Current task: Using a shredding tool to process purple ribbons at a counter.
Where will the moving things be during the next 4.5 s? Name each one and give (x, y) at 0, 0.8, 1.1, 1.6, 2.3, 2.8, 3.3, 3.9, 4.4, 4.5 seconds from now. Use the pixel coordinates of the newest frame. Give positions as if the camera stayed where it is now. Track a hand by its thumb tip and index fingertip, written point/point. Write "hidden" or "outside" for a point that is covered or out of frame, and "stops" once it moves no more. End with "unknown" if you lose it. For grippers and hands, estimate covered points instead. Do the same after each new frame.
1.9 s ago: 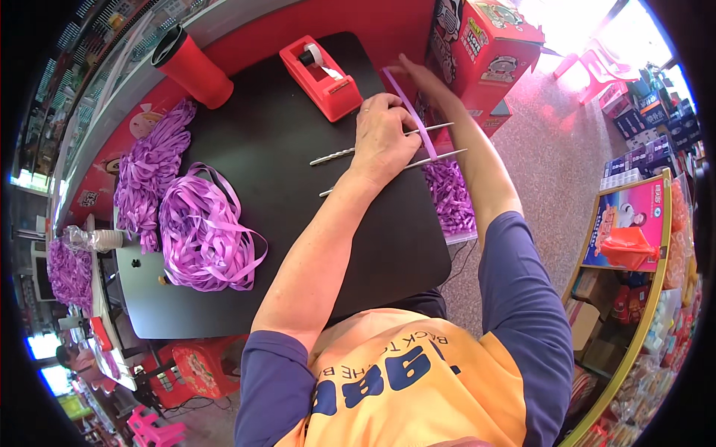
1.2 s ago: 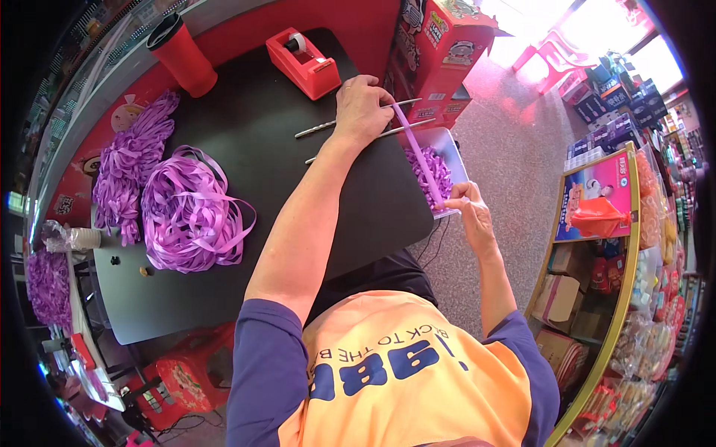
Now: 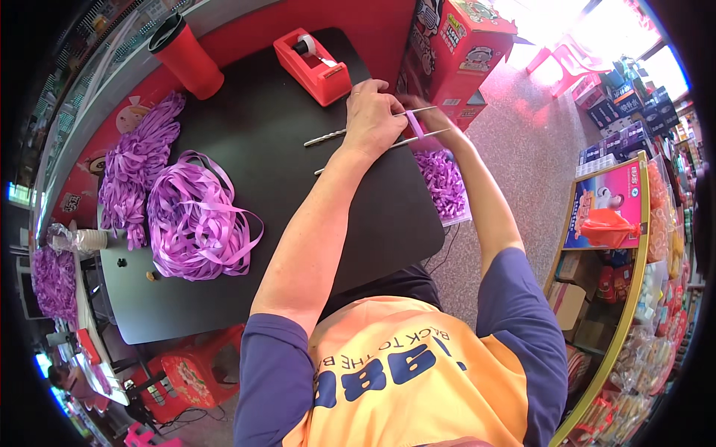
piece of clear tape: hidden hidden hidden hidden hidden (326, 42) (333, 59) (357, 89) (459, 138) (461, 139)
left hand: (400, 119)/(400, 111) (435, 122)/(445, 128) (426, 129)/(456, 141) (406, 126)/(422, 124) (435, 133)/(457, 122) (436, 135)/(453, 123) (435, 136)/(454, 127) (436, 136)/(452, 133) (455, 144)/(435, 130) (458, 144)/(434, 127)
right hand: (411, 107)/(400, 103) (452, 117)/(429, 136) (455, 118)/(428, 138) (459, 115)/(445, 113) (326, 47)/(334, 56) (335, 39)/(340, 46) (345, 69)/(348, 72) (362, 80)/(370, 86) (466, 110)/(462, 144) (467, 112)/(461, 145)

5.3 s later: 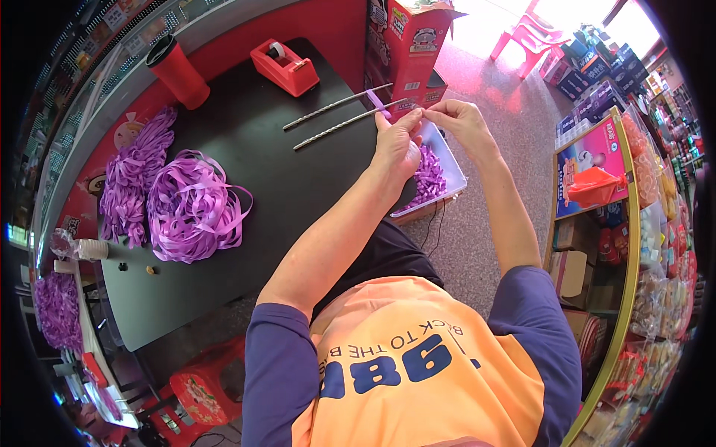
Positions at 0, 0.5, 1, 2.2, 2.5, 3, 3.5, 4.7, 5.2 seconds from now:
piece of clear tape: (423, 111) (381, 94) hidden hidden hidden hidden hidden hidden hidden
left hand: (419, 110)/(395, 102) (424, 118)/(383, 109) (424, 118)/(386, 111) (419, 127)/(387, 110) (418, 128)/(392, 106) (416, 128)/(391, 108) (416, 128)/(393, 107) (408, 124)/(398, 105) (419, 126)/(393, 106)
right hand: (428, 112)/(425, 114) (387, 88)/(389, 91) (380, 98)/(388, 100) (377, 106)/(366, 107) (381, 100)/(374, 106) (383, 95)/(377, 105) (396, 92)/(391, 101) (396, 113)/(371, 109) (409, 100)/(401, 98)

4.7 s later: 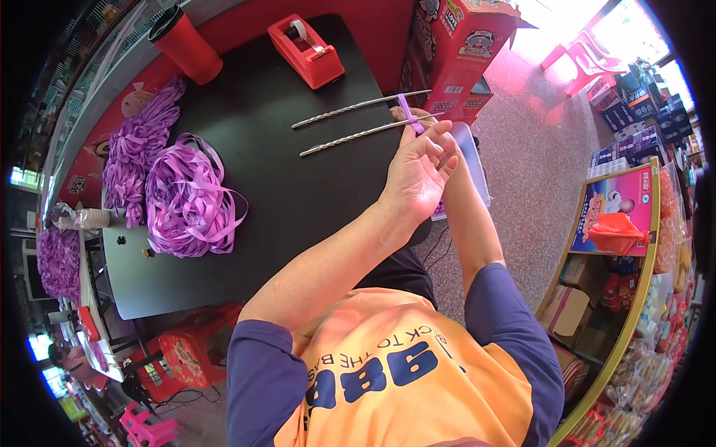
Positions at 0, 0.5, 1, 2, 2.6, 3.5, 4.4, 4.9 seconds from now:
left hand: (440, 148)/(433, 118) (452, 151)/(427, 115) stops
right hand: (430, 123)/(402, 112) (448, 109)/(439, 102) (405, 110)/(405, 104) (415, 93)/(418, 95) (405, 110)/(406, 108) (421, 95)/(422, 96) (415, 107)/(415, 109) (434, 103)/(432, 103)

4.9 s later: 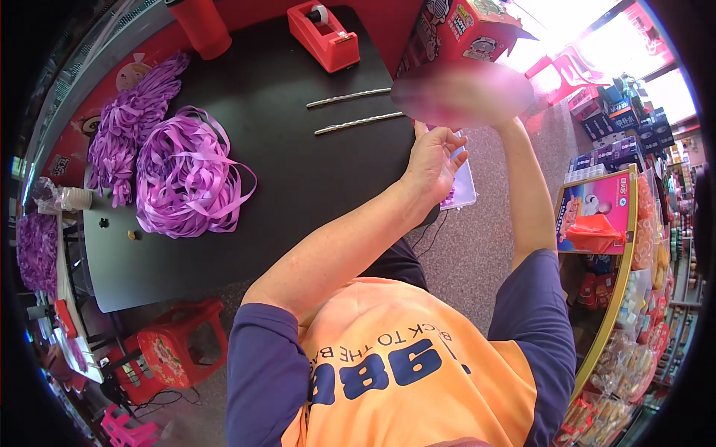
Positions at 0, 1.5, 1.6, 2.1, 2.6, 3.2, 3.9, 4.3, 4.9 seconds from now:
left hand: (456, 138)/(436, 108) (372, 219)/(391, 206) (375, 220)/(393, 207) (377, 222)/(398, 212) stops
right hand: (439, 98)/(435, 99) (409, 99)/(404, 98) (411, 99)/(406, 98) (434, 83)/(428, 91) (415, 103)/(412, 114) (420, 109)/(421, 114) (410, 82)/(412, 85) (416, 78)/(413, 85) (428, 112)/(429, 119)

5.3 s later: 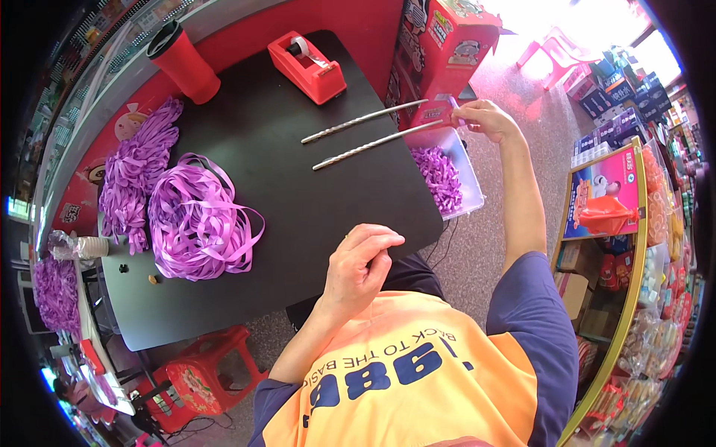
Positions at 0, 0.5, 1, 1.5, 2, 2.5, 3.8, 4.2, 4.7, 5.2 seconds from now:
purple ribbon loop: (456, 112) (418, 134) (333, 189) (184, 304) (323, 242) (472, 226) (481, 241) (490, 201) (525, 226) (503, 186)
coiled bundle of purple ribbons: (201, 219) (201, 219) (201, 219) (201, 219) (200, 222) (203, 216) (167, 213) (162, 220) stops
purple ribbon loop: hidden hidden hidden (184, 304) (323, 242) (472, 226) (481, 241) (490, 201) (525, 226) (503, 186)
left hand: (380, 252)/(397, 241) (404, 262)/(416, 253) (296, 305)/(293, 298) (245, 341)/(238, 335) (189, 271)/(180, 248) (221, 238)/(213, 204) (154, 256)/(157, 236) (256, 248)/(250, 208) (467, 234)/(474, 217) (511, 154)/(505, 164)
right hand: (452, 113)/(450, 121) (476, 108)/(471, 103) (200, 185)/(195, 180) (182, 299)/(193, 291) (412, 233)/(396, 236) (555, 229)/(533, 228) (514, 229)/(508, 228) (517, 197)/(503, 198) (600, 224)/(587, 223) (502, 208)/(489, 189)

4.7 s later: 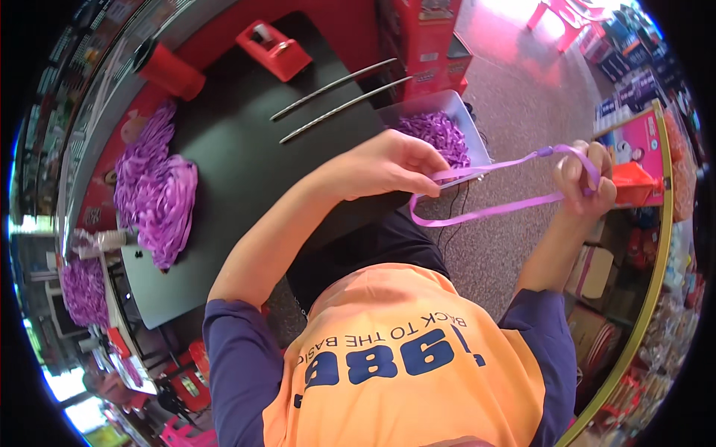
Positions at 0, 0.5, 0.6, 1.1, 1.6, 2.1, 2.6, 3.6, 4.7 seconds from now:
purple ribbon loop: (509, 184) (483, 140) (465, 133) (440, 77) (393, 80) (368, 75) (372, 89) (383, 110) (374, 108)
purple ribbon loop: (509, 184) (483, 140) (465, 133) (440, 77) (393, 80) (368, 75) (372, 89) (383, 110) (374, 108)
left hand: (440, 195)/(452, 177) (488, 103)/(485, 116) (491, 99)/(486, 112) (422, 31)/(419, 37) (361, 53)/(361, 47) (354, 66)/(356, 60) (361, 75)/(357, 72) stops
right hand: (606, 183)/(591, 183) (494, 168)/(481, 149) (485, 146)/(468, 129) (469, 94)/(458, 85) (394, 84)/(400, 81) (373, 84)/(373, 83) (387, 81)/(380, 81) (399, 137)/(399, 136) (390, 126)/(389, 126)

